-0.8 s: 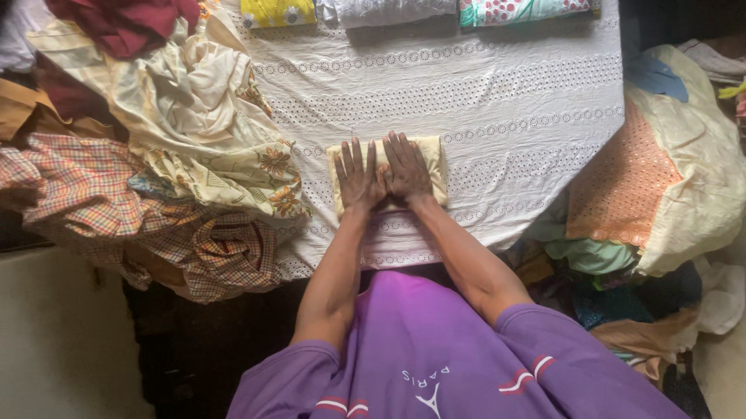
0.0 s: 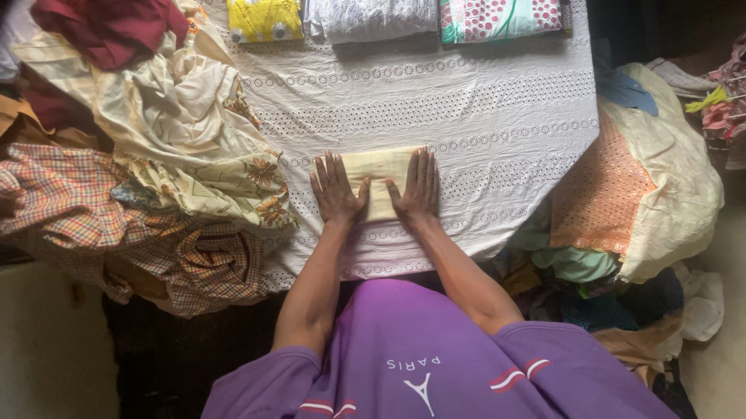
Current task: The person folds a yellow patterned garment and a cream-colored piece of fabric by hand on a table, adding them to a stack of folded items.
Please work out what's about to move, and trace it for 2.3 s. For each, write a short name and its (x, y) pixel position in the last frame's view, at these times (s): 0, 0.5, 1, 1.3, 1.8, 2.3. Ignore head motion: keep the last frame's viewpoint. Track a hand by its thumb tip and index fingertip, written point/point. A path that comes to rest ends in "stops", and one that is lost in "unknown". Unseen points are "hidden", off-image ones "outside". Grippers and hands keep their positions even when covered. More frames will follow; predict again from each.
folded cream fabric: (377, 183) (377, 183) (376, 182) (373, 185) (322, 94) outside
left hand: (367, 180)/(333, 154) (339, 200)/(312, 179) (334, 199)/(319, 199) (339, 195)/(331, 186) (272, 103)/(274, 96) outside
right hand: (388, 179)/(419, 150) (399, 188)/(422, 159) (427, 183)/(439, 179) (421, 181)/(414, 174) (379, 99)/(374, 85) outside

